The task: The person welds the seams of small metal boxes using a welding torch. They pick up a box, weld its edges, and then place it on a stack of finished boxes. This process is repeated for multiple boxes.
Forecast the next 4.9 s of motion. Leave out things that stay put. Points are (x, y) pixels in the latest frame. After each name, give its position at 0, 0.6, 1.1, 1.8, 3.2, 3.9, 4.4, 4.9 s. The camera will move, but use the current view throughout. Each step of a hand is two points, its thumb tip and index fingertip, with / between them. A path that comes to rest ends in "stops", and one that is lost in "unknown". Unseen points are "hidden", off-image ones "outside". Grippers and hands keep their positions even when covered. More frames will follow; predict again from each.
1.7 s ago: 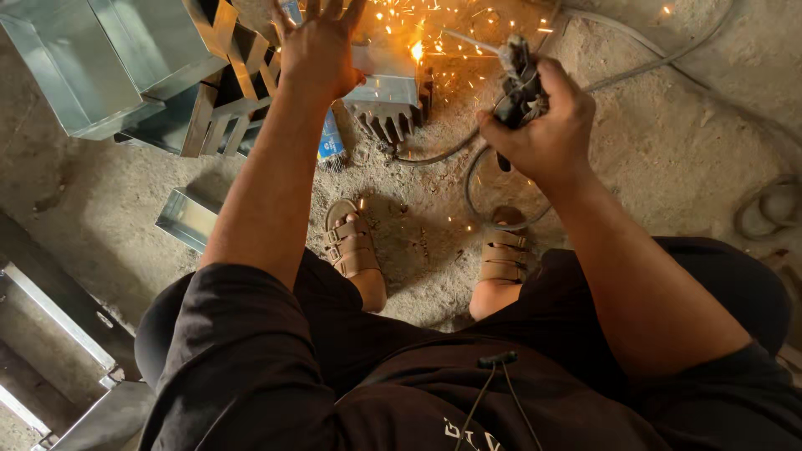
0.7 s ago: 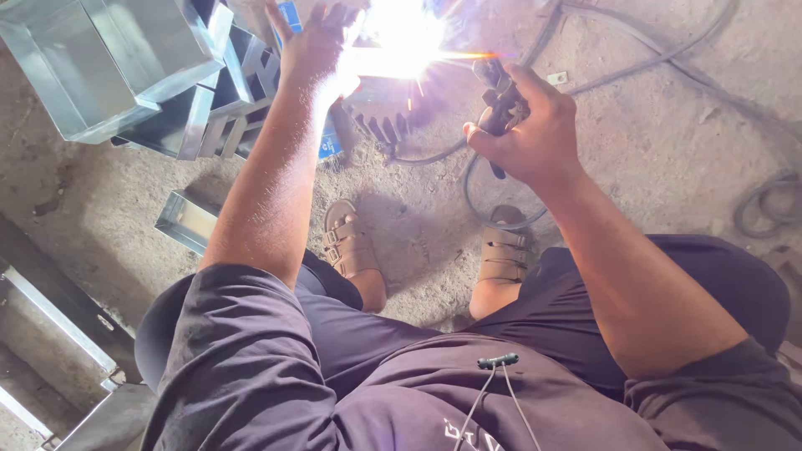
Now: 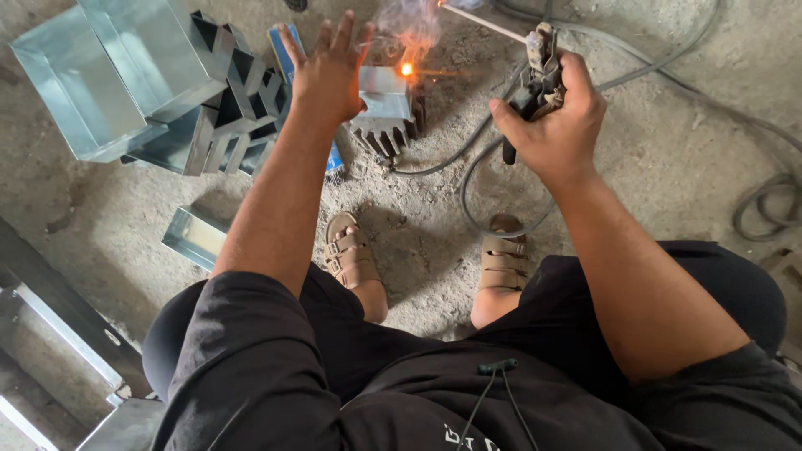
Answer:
welding electrode holder with rod: (533, 88) (583, 70) (584, 79) (578, 73) (515, 113) (500, 123) stops
small galvanized metal box: (381, 93) (372, 126) hidden hidden hidden hidden hidden hidden
small galvanized metal box: (155, 53) (155, 53) (135, 37) outside (377, 92) stops
left hand: (362, 105)/(367, 26) (348, 88)/(361, 72) (218, 7)/outside (301, 53)/(294, 40) (360, 105)/(359, 73) (361, 105)/(353, 70) (361, 98)/(346, 76) (363, 102)/(350, 83)
right hand: (497, 100)/(540, 69) (540, 76)/(583, 63) (544, 86)/(591, 72) (538, 82)/(584, 68) (484, 133)/(512, 97) (475, 143)/(500, 99) (475, 147)/(498, 100) (482, 147)/(496, 108)

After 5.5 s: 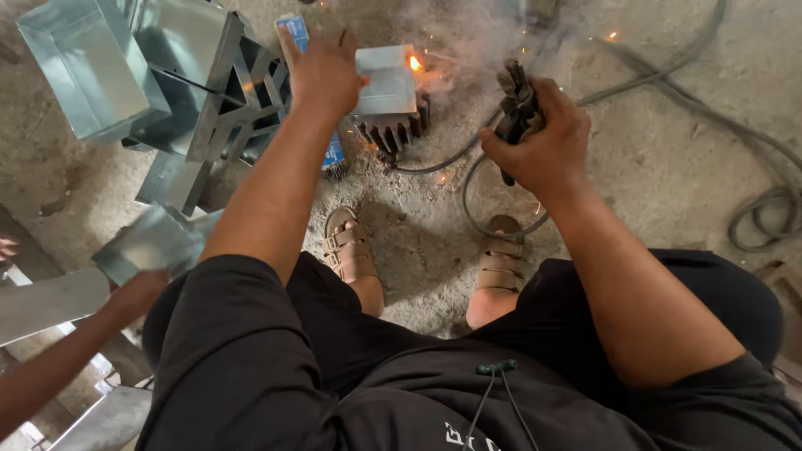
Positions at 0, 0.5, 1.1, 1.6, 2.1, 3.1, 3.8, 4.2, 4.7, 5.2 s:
welding electrode holder with rod: (516, 110) (524, 110) (502, 122) (504, 120) (505, 121) (527, 103) (532, 100) (513, 121) (499, 128) (498, 126)
small galvanized metal box: (380, 81) (375, 105) (389, 88) (391, 90) (389, 88) (369, 86) (389, 70) (386, 88) stops
left hand: (366, 87)/(348, 36) (352, 112)/(362, 103) (354, 86)/(370, 54) (352, 88)/(372, 68) (358, 80)/(368, 67) (354, 101)/(324, 123) (360, 74)/(364, 60) (360, 92)/(370, 66) (359, 89)/(367, 78) (359, 88)/(363, 73)
right hand: (485, 131)/(517, 86) (495, 126)/(525, 92) (474, 141)/(506, 98) (480, 140)/(501, 95) (479, 141)/(502, 111) (498, 117)/(529, 89) (501, 115)/(532, 85) (489, 138)/(513, 110) (480, 143)/(503, 111) (475, 146)/(498, 100)

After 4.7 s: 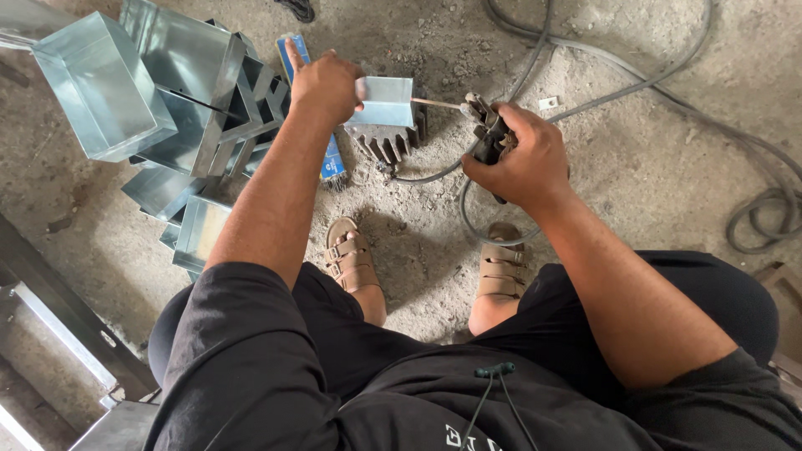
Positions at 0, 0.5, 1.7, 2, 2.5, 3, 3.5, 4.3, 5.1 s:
welding electrode holder with rod: (489, 138) (487, 136) (514, 118) (518, 116) (499, 125) (492, 125) (494, 126) (515, 105) (516, 109)
small galvanized metal box: (381, 103) (381, 106) (366, 71) (380, 106) (392, 96) (393, 94) (398, 80) (393, 96) (358, 6)
left hand: (355, 106)/(362, 95) (354, 105)/(358, 90) (364, 129)/(367, 107) (353, 112)/(363, 98) (357, 95)/(371, 74) (359, 95)/(374, 74) (360, 91)/(364, 80) (358, 94)/(369, 82) outside
right hand: (471, 153)/(492, 122) (466, 156)/(486, 111) (486, 130)/(513, 94) (490, 128)/(518, 103) (472, 140)/(499, 108) (468, 144)/(498, 100) (471, 146)/(495, 98) (483, 120)/(515, 84) (482, 119)/(514, 96)

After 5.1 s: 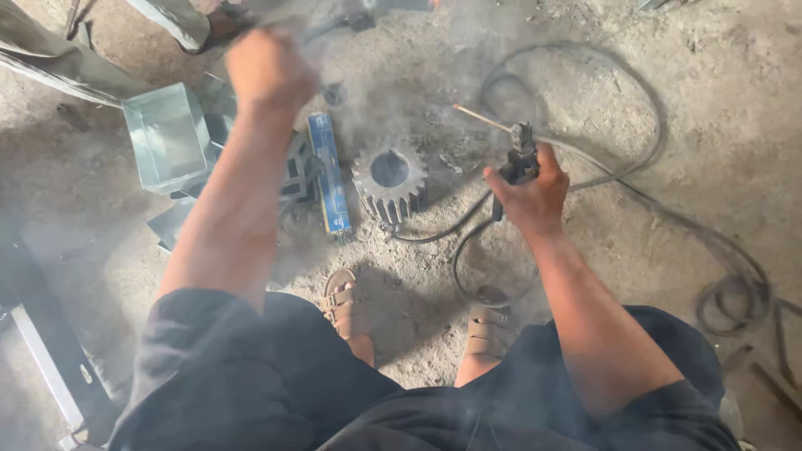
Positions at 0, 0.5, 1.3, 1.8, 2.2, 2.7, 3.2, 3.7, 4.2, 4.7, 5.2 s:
welding electrode holder with rod: (518, 164) (514, 167) (525, 159) (517, 164) (510, 170) (499, 174) (498, 171) (497, 171) (497, 170) (502, 166) (511, 164)
small galvanized metal box: (401, 73) (387, 4) hidden hidden hidden hidden hidden hidden hidden hidden hidden
small galvanized metal box: (167, 135) (167, 111) (385, 161) (394, 153) (394, 149) (399, 144) (401, 144) (400, 145) (401, 144) (400, 147) (382, 142)
left hand: (309, 53)/(294, 45) (210, 126)/(189, 120) (383, 184)/(371, 173) (368, 145)/(371, 130) (374, 157)/(377, 140) (380, 152)/(371, 131) (380, 153)/(369, 132) (380, 154)/(369, 134) (379, 153)/(369, 132) (378, 146)/(372, 127) (377, 174)/(387, 164)
right hand: (489, 169)/(517, 153) (486, 172)/(517, 157) (497, 165)/(527, 154) (489, 173)/(517, 154) (486, 180)/(508, 163) (478, 183)/(498, 164) (478, 183)/(496, 166) (479, 183)/(492, 154) (476, 181)/(494, 162) (480, 176)/(500, 153) (487, 171)/(509, 150)

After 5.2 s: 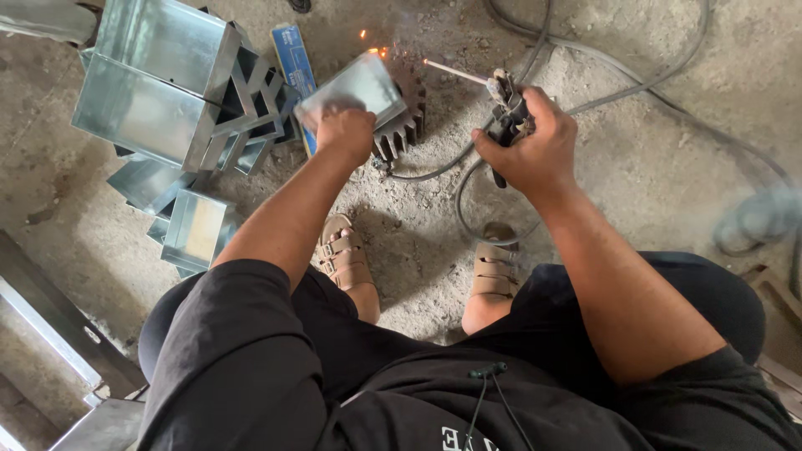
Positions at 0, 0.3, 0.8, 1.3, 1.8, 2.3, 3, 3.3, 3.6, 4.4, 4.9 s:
welding electrode holder with rod: (505, 119) (508, 116) (509, 120) (502, 124) (499, 123) (500, 122) (520, 103) (518, 106) (517, 112) (496, 127) (497, 127)
small galvanized metal box: (355, 96) (364, 114) (392, 128) (397, 100) (401, 102) (396, 100) (374, 91) (364, 100) (357, 105) (379, 94) (383, 93)
left hand: (355, 134)/(366, 120) (343, 106)/(356, 96) (369, 95)/(376, 96) (380, 114)/(377, 76) (382, 117)/(380, 80) (367, 108)/(371, 85) (351, 119)/(361, 114) (344, 112)/(316, 123) (334, 96)/(326, 97) (351, 105)/(356, 71) (354, 106)/(354, 70)
right hand: (477, 129)/(502, 102) (479, 129)/(510, 101) (482, 131)/(510, 102) (476, 137)/(499, 111) (473, 137)/(498, 108) (477, 139)/(497, 99) (485, 117)/(514, 91) (486, 118)/(518, 92) (485, 121)/(518, 99) (470, 143)/(496, 119) (472, 142)/(495, 117)

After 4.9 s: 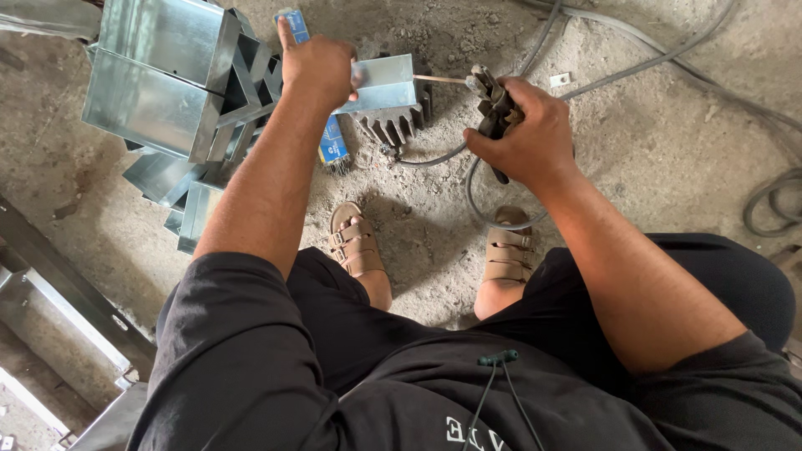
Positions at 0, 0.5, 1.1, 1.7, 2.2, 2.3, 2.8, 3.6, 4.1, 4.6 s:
welding electrode holder with rod: (495, 113) (493, 114) (501, 100) (494, 112) (511, 87) (515, 89) (521, 90) (499, 110) stops
small galvanized metal box: (380, 84) (381, 86) (378, 84) (385, 85) (360, 57) (352, 49) (376, 65) (387, 96) stops
left hand: (350, 99)/(349, 62) (349, 96)/(347, 66) (351, 93)/(345, 56) (352, 96)/(346, 49) (365, 110)/(348, 48) (372, 125)/(355, 74) (361, 92)/(348, 62) (356, 104)/(367, 91) (350, 99)/(370, 85) (354, 92)/(357, 66)
right hand: (470, 131)/(492, 103) (470, 134)/(491, 99) (472, 120)/(495, 89) (470, 130)/(489, 95) (480, 104)/(518, 82) (483, 104)/(521, 84) (489, 103)/(525, 83) (476, 126)/(502, 108) (472, 130)/(498, 110) (478, 132)/(492, 87)

